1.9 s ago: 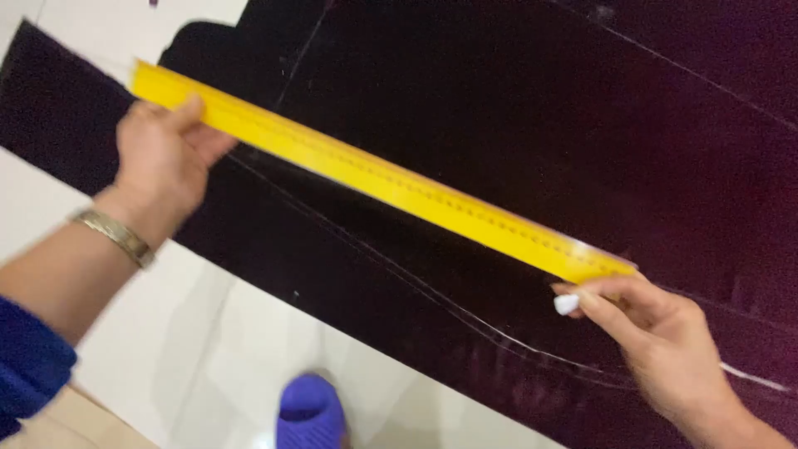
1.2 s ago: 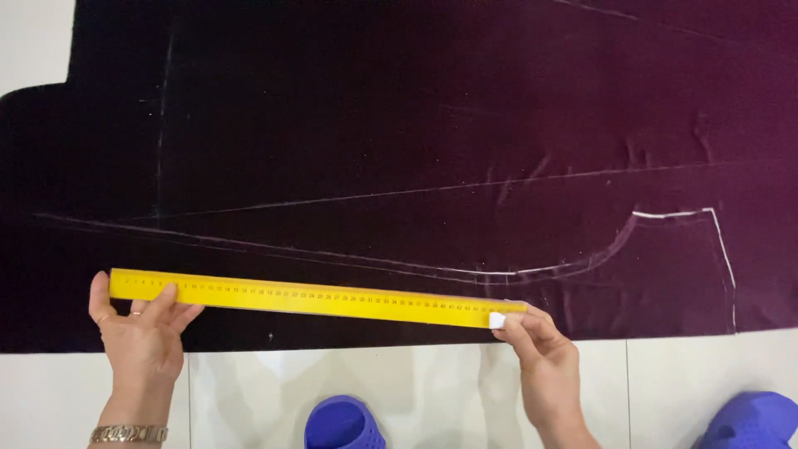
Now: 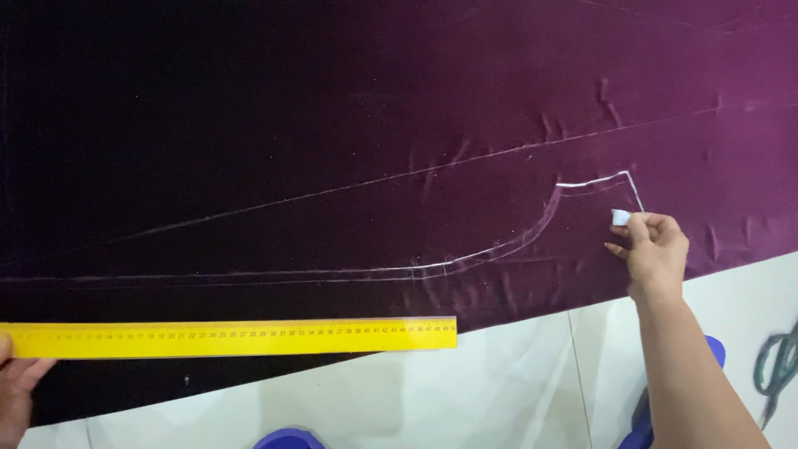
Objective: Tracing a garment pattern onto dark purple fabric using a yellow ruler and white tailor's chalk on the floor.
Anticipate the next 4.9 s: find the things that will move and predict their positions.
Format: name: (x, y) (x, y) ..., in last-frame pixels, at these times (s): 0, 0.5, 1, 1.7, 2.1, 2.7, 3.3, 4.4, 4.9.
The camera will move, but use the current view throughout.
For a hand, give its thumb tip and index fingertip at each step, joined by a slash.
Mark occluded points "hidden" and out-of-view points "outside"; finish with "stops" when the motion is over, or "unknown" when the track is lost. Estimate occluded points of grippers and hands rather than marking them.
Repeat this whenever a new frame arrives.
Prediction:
yellow ruler: (224, 338) (227, 322) (229, 316) (200, 304) (198, 305) (222, 303) (220, 304) (217, 306) (202, 305)
white tailor's chalk: (621, 218) (570, 238) (454, 303) (425, 304) (418, 304) (410, 312) stops
left hand: (47, 351)/(54, 339) (9, 339)/outside (13, 341)/outside outside outside outside outside outside (103, 306)/outside
right hand: (633, 218)/(635, 219) (582, 239)/(584, 241) (465, 299)/(459, 304) (435, 300)/(429, 305) (430, 299)/(425, 305) (418, 312)/(422, 307) (421, 308)/(426, 309) (421, 310)/(423, 307) (419, 309)/(425, 314)

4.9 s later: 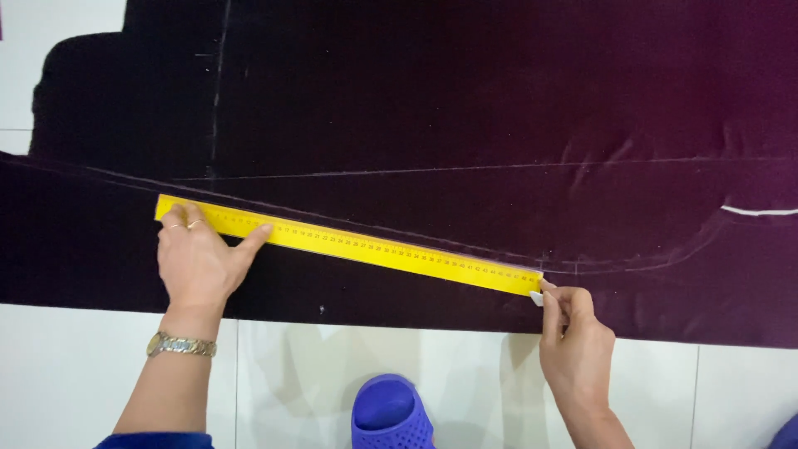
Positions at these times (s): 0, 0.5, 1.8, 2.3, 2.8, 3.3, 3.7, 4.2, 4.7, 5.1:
yellow ruler: (349, 244) (316, 238) (273, 238) (280, 240) (276, 238) (276, 237) (274, 238) (279, 238) (283, 238) (292, 241)
white tailor's chalk: (537, 298) (338, 193) (143, 171) (144, 175) (155, 179) (153, 178) (151, 184) (145, 181) (142, 178) (173, 186)
left hand: (267, 227)/(185, 204) (265, 228)/(184, 203) (256, 228)/(175, 189) (258, 228)/(184, 197) (257, 228)/(183, 197) (257, 228)/(183, 197) (255, 227)/(178, 191) (260, 227)/(183, 196) (269, 232)/(186, 204) (267, 232)/(196, 204)
right hand: (549, 297)/(551, 304) (341, 194)/(342, 178) (141, 172)/(156, 170) (146, 168)/(151, 166) (155, 170)/(157, 168) (152, 172)/(154, 168) (148, 179)/(150, 177) (150, 180)/(147, 176) (148, 179)/(143, 177) (180, 182)/(173, 186)

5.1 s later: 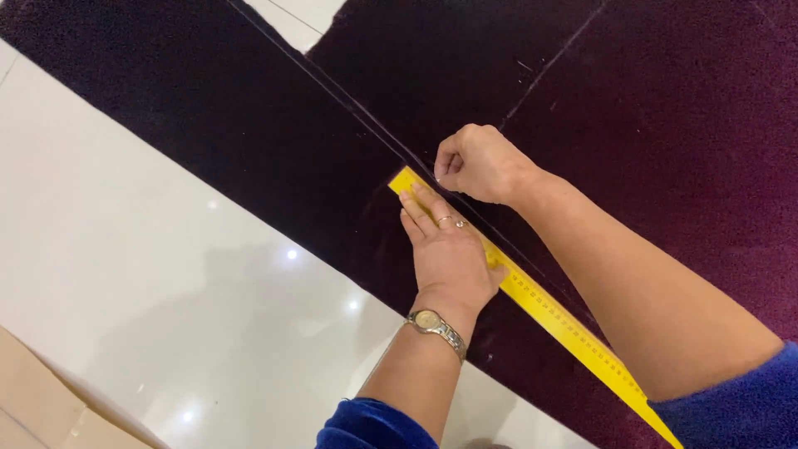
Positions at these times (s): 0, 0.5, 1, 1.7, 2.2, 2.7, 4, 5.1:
yellow ruler: (530, 299) (536, 299) (525, 289) (547, 309) (548, 311) (544, 304) stops
white tailor's chalk: (439, 181) (499, 238) (478, 212) (561, 286) (556, 281) (564, 285) (647, 359) (695, 404)
left hand: (500, 272)/(442, 206) (498, 270)/(438, 203) (505, 275)/(441, 200) (505, 275)/(441, 205) (504, 284)/(481, 237) (583, 428)/(606, 367) (625, 447)/(631, 383) outside/(690, 434)
right hand: (448, 181)/(440, 180) (507, 236)/(499, 235) (484, 212)/(479, 211) (564, 286)/(556, 284) (566, 282)/(559, 278) (570, 290)/(560, 283) (660, 362)/(646, 364) (709, 409)/(698, 413)

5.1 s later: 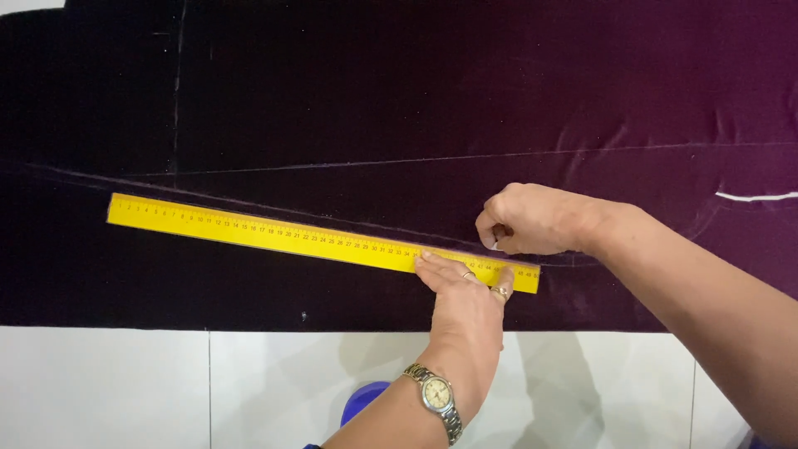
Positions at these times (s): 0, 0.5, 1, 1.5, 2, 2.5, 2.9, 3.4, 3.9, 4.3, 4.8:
yellow ruler: (324, 244) (323, 244) (321, 244) (309, 244) (300, 249) (431, 305) outside (728, 280) (693, 283) (719, 287) (724, 277)
white tailor's chalk: (494, 244) (523, 250) (537, 253) (763, 236) outside outside outside (744, 384) outside (778, 260) (769, 250)
left hand: (493, 328)/(510, 273) (493, 328)/(499, 267) (482, 311)/(524, 263) (383, 276)/(380, 235) (346, 272)/(354, 250) (511, 333)/(489, 333) outside/(737, 42) (741, 234)/(730, 240) (714, 269)/(685, 265) (735, 262)/(704, 257) (742, 261)/(712, 258)
right hand: (505, 241)/(500, 251) (531, 250)/(524, 253) (546, 254)/(538, 253) (788, 230)/(756, 230) outside outside outside (746, 390)/(745, 393) outside (782, 269)/(783, 254) (773, 261)/(775, 244)

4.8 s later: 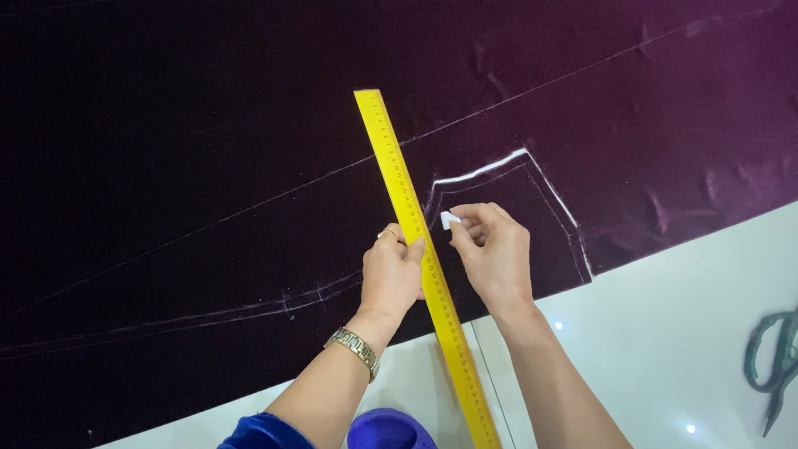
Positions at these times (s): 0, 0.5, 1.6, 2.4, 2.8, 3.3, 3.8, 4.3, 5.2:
white tailor's chalk: (449, 221) (513, 195) (536, 192) (473, 208) (447, 216) (438, 215) (434, 219) (430, 215) (441, 204)
right hand: (456, 231)/(453, 213) (519, 206)/(523, 194) (530, 196)/(531, 195) (480, 217)/(479, 208) (452, 225)/(453, 217) (447, 224)/(443, 212) (439, 229)/(439, 220) (440, 225)/(438, 218) (446, 209)/(447, 197)

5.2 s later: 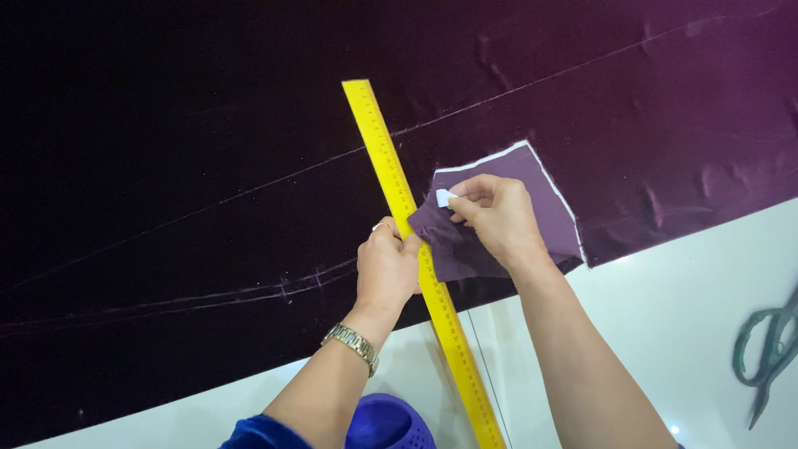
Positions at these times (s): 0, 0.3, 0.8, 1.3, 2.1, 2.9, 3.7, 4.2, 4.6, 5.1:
yellow ruler: (421, 256) (448, 248) (393, 268) (396, 270) (398, 264) (387, 261) (338, 240) (376, 241) (376, 212) (384, 212)
white tailor's chalk: (445, 198) (461, 187) (459, 190) (451, 204) (449, 215) (459, 204) stops
left hand: (416, 237)/(414, 239) (448, 231)/(440, 229) (393, 253)/(386, 252) (400, 258)/(393, 254) (403, 252)/(397, 250) (383, 244)/(383, 242) (354, 277)/(347, 264) (389, 258)/(372, 222) (387, 240)/(377, 220) (392, 241)/(383, 223)
right hand: (450, 204)/(451, 192) (464, 192)/(467, 189) (462, 198)/(467, 195) (459, 215)/(460, 207) (460, 228)/(460, 218) (465, 215)/(468, 206) (465, 208)/(473, 213) (466, 219)/(468, 209) stops

